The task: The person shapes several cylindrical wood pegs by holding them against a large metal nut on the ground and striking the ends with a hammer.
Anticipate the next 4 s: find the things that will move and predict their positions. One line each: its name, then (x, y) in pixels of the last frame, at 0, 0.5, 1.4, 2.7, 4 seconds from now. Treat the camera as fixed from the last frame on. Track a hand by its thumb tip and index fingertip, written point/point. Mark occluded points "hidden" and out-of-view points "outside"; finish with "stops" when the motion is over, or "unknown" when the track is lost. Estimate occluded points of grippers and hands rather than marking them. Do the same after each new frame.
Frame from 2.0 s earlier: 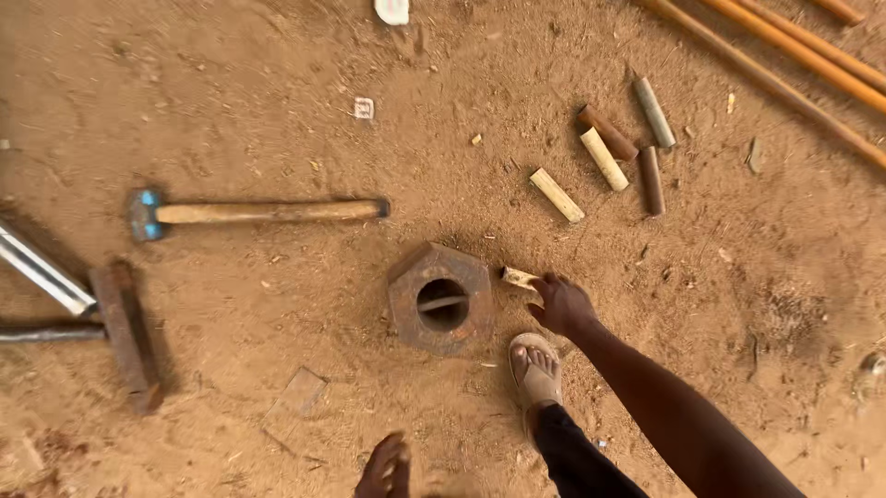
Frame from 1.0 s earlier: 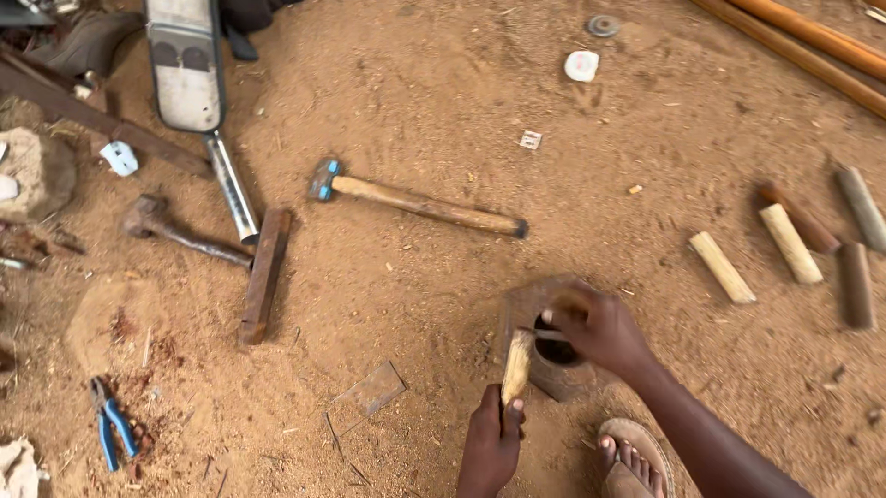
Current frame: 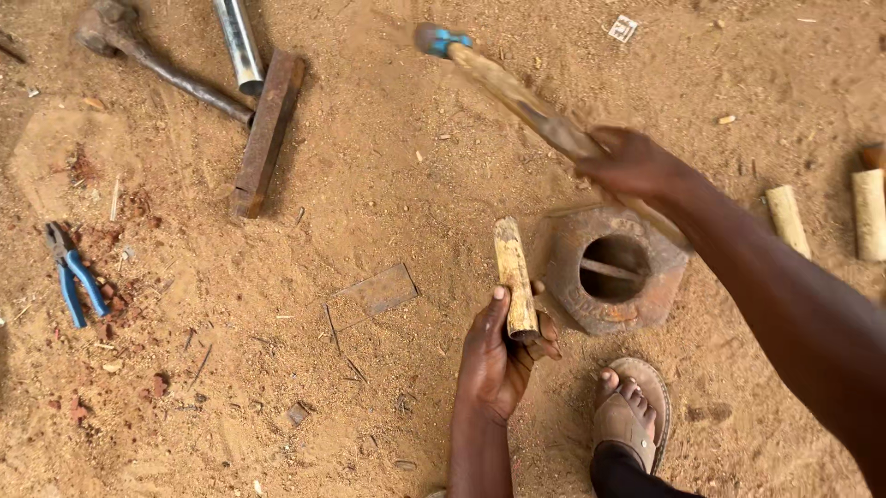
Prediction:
blue-headed hammer with wooden handle: (547, 125) (854, 470) outside (871, 417) outside
pale hollow peg with dark marks: (515, 279) (594, 275) (656, 243) (648, 231) (661, 223)
left hand: (498, 284)/(535, 291) (579, 290)/(575, 290) (642, 257)/(623, 247) (630, 247)/(621, 246) (649, 243)/(632, 229)
right hand: (576, 172)/(579, 160) (736, 472)/(753, 443) (863, 426)/(828, 381) (747, 331)/(749, 316) (754, 339)/(734, 338)

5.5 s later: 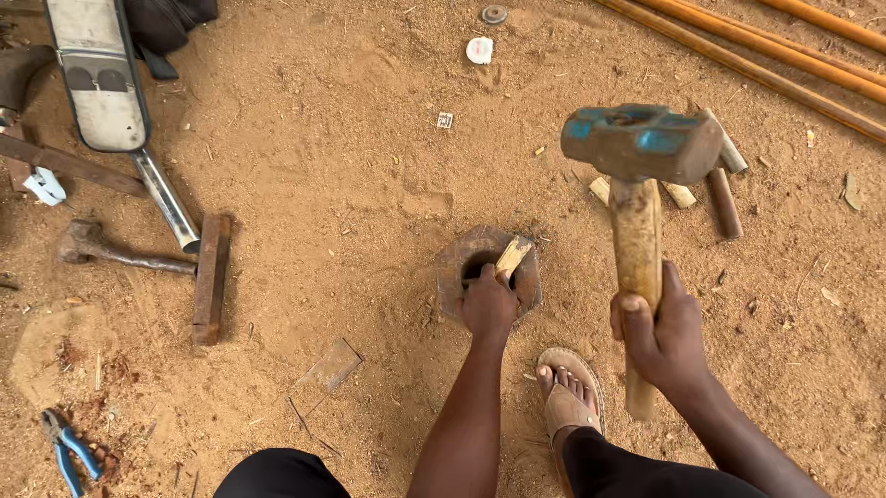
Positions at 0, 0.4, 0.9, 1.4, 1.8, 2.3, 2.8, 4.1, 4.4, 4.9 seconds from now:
blue-headed hammer with wooden handle: (638, 256) (609, 299) (641, 370) (647, 378) (645, 376) (639, 385) (626, 370) (599, 281) (599, 328) (607, 306)
pale hollow peg with dark marks: (509, 260) (508, 266) (506, 275) (491, 267) (520, 257) (519, 274) (509, 269) stops
left hand: (502, 273)/(493, 270) (502, 280)/(493, 280) (517, 295)/(494, 269) (514, 270)/(504, 254) (525, 258)/(523, 240) (511, 277)/(509, 265) (507, 285)/(496, 275) (504, 281)/(482, 283) (504, 290)/(501, 283) (524, 276)/(497, 285)
right hand: (627, 296)/(623, 290) (601, 290)/(592, 305) (629, 381)/(645, 390) (633, 378)/(652, 387) (630, 379)/(650, 382) (627, 384)/(635, 398) (620, 372)/(619, 391) (588, 271)/(589, 273) (568, 302)/(574, 311) (587, 303)/(602, 293)

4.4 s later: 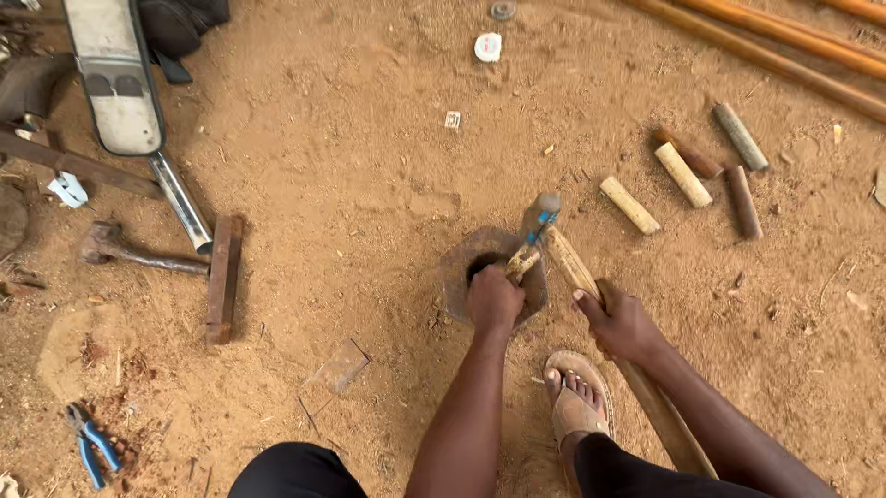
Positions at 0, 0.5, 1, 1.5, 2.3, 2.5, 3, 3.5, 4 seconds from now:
blue-headed hammer with wooden handle: (609, 325) (619, 303) (625, 335) (644, 373) (649, 381) (649, 383) (641, 329) (605, 323) (642, 343)
pale hollow peg with dark marks: (519, 264) (515, 261) (517, 258) (511, 260) (525, 284) (525, 274) (527, 260) (523, 254) (520, 255)
left hand: (513, 283)/(510, 275) (534, 269)/(506, 277) (514, 280)/(502, 265) (511, 274)/(503, 247) (517, 265)/(538, 280) (531, 269)/(526, 275) (524, 275)/(510, 258) (524, 267)/(508, 253) (525, 267)/(506, 261)
right hand: (578, 298)/(584, 307) (598, 300)/(614, 290) (615, 335)/(618, 334) (634, 380)/(650, 382) (636, 379)/(659, 372) (637, 379)/(657, 376) (629, 330)/(637, 318) (579, 302)/(592, 288) (633, 336)/(633, 346)

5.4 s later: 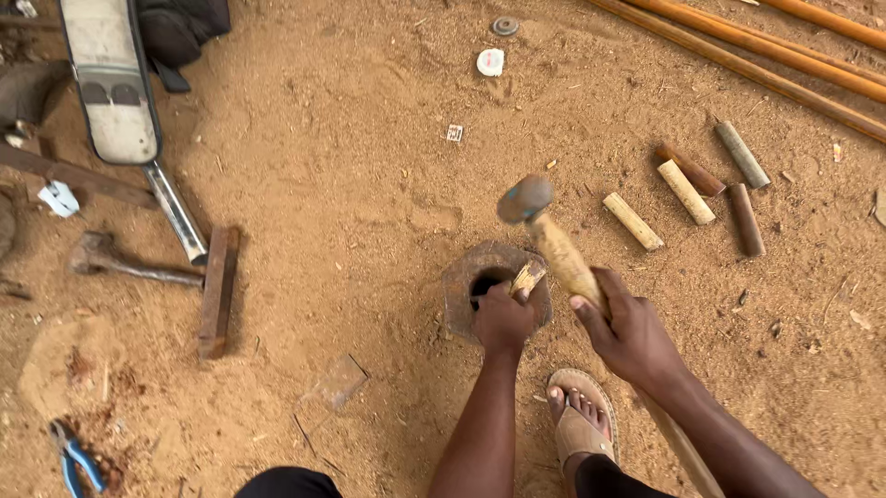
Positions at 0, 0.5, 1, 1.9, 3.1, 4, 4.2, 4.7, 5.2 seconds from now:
blue-headed hammer with wooden handle: (598, 311) (616, 337) (623, 321) (622, 365) (634, 343) (610, 358) (650, 403) (702, 433) (702, 433)
pale hollow peg with dark marks: (525, 282) (524, 279) (522, 279) (524, 280) (523, 274) (524, 291) (520, 307) (448, 385) (441, 369)
pale yellow hollow peg: (633, 221) (633, 221) (633, 221) (633, 221) (633, 221) (633, 221) (633, 221) (633, 221) (590, 219)
left hand: (533, 285)/(507, 284) (526, 292)/(518, 298) (523, 295)/(507, 287) (517, 290)/(509, 281) (518, 285)/(513, 283) (514, 299)/(508, 304) (512, 320)/(507, 304) (453, 393)/(433, 383) (421, 385)/(414, 365)
right hand: (582, 298)/(588, 278) (599, 321)/(607, 317) (611, 334)/(619, 315) (614, 360)/(615, 357) (626, 342)/(626, 327) (590, 337)/(597, 328) (636, 399)/(642, 389) (656, 284)/(674, 261) (604, 244)/(610, 223)

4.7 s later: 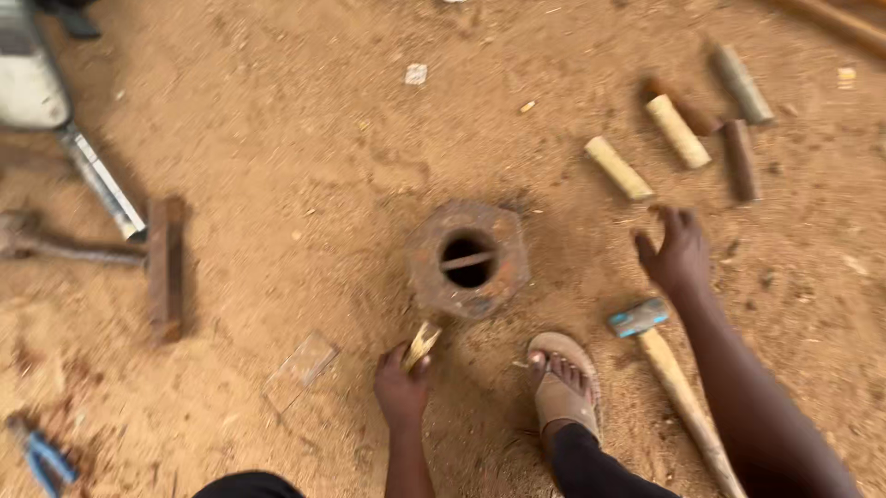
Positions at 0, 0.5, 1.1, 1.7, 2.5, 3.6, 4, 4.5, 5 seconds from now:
blue-headed hammer with wooden handle: (678, 394) (678, 394) (664, 384) (651, 375) (636, 383) (676, 348) (628, 300) (623, 309) (664, 352)
pale yellow hollow peg: (619, 169) (562, 164) (480, 260) (496, 226) (485, 235) (518, 223) (526, 221) (507, 214) (516, 175)
left hand: (426, 354)/(406, 344) (390, 350)/(382, 331) (484, 275)/(464, 250) (486, 242)/(469, 231) (493, 230)/(493, 240) (529, 224)/(515, 201) (531, 228)/(521, 198) (517, 224)/(507, 195) (491, 188)/(485, 165)
right hand: (636, 234)/(655, 209) (582, 194)/(590, 171) (600, 296)/(621, 249) (642, 374)/(641, 383) (629, 372)/(617, 385) (675, 374)/(659, 352) (603, 280)/(614, 272) (605, 286)/(583, 278) (646, 356)/(646, 367)

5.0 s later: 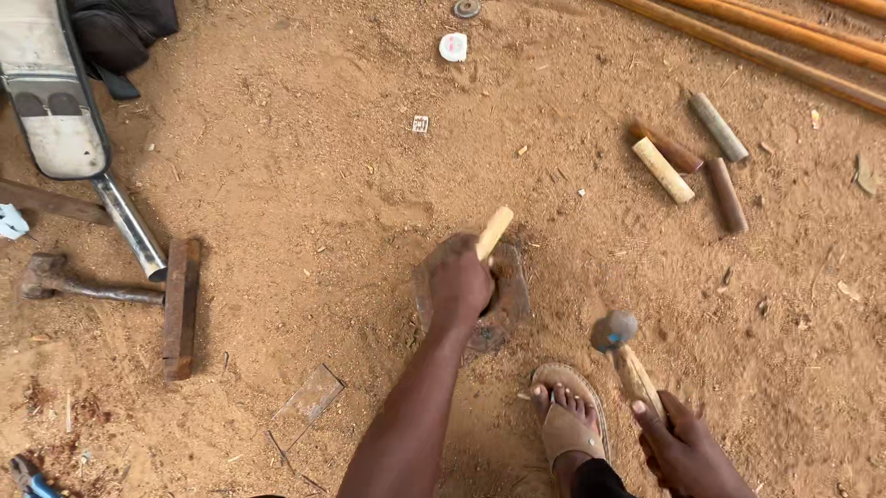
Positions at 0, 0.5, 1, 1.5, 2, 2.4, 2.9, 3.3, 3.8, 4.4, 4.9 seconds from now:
blue-headed hammer with wooden handle: (647, 401) (653, 420) (646, 412) (656, 419) (656, 420) (652, 419) (651, 413) (659, 424) (659, 410) (654, 419) (656, 405)
pale yellow hollow peg: (491, 235) (478, 181) (492, 211) (483, 197) (480, 140) (470, 137) (467, 138) (487, 157) (503, 184) (466, 239) (482, 261)
left hand: (474, 247)/(468, 227) (473, 208)/(466, 194) (473, 186)/(456, 165) (482, 195)/(478, 207) (484, 153)/(472, 147) (478, 178)/(463, 169) (465, 155)/(446, 132) (496, 189)/(490, 187) (496, 193)/(489, 188) (463, 272)/(454, 267) (480, 290)/(468, 291)
right hand: (632, 406)/(634, 418) (643, 418)/(646, 430) (644, 419)/(648, 433) (645, 423)/(653, 435) (650, 434)/(657, 445) (651, 437)/(653, 439) (655, 429)/(662, 434) (652, 427)/(657, 429) (654, 429)/(661, 427) (648, 428)/(652, 428) (644, 405)/(654, 412)

